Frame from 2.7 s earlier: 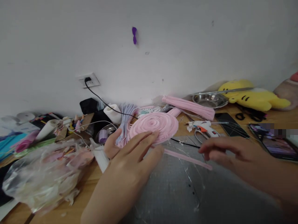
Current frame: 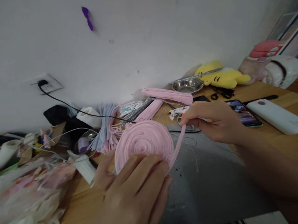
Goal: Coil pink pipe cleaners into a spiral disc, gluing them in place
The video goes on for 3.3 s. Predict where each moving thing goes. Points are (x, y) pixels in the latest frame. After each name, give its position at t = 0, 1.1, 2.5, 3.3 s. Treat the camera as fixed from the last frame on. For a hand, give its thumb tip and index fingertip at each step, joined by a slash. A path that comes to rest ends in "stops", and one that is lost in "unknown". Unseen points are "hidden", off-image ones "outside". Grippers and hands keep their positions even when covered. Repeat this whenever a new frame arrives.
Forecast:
left hand: (165, 172)/(170, 168) (162, 166)/(167, 165) (163, 167)/(167, 168) (169, 170)/(170, 170)
right hand: (186, 120)/(181, 129) (177, 123)/(172, 130) (169, 124)/(169, 127) (162, 128)/(161, 128)

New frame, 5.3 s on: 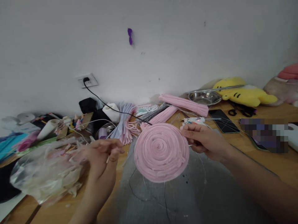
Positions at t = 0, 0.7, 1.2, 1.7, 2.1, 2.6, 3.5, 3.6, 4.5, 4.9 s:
pink pipe cleaner spiral disc on wire frame: (161, 152) (146, 143) (141, 140) (143, 138) (142, 138) (143, 138) (143, 138) (142, 139) (137, 127) (130, 133)
left hand: (114, 148)/(118, 146) (124, 134)/(126, 134) (171, 159)/(168, 155) (159, 155)/(161, 159) (159, 155)/(161, 158) (160, 156)/(162, 160) (158, 153)/(162, 157) (156, 152)/(160, 157) (133, 145)/(138, 150) (133, 156)/(137, 159)
right hand: (179, 130)/(187, 138) (165, 151)/(172, 159) (162, 147)/(167, 153) (168, 141)/(166, 157) (171, 149)/(162, 150) (167, 145)/(167, 151) (170, 135)/(171, 150) (177, 127)/(178, 139) (164, 164)/(167, 177) (161, 166)/(165, 181)

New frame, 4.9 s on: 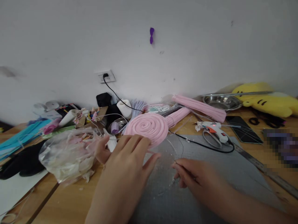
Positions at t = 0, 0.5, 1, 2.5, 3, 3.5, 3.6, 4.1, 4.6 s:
pink pipe cleaner spiral disc on wire frame: (146, 129) (140, 133) (132, 138) hidden hidden (149, 117) (157, 116) (163, 117) (164, 124)
right hand: (175, 167)/(178, 183) (178, 169)/(179, 176) (204, 193)/(209, 208) (233, 163)/(254, 196) (173, 176)/(166, 156) (181, 138)/(183, 144) (192, 133)/(193, 138) (194, 140)/(194, 149) (199, 148)/(199, 147)

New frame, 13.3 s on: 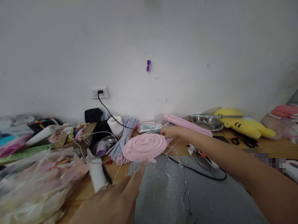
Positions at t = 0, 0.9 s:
right hand: (160, 136)/(160, 133) (179, 104)/(180, 102)

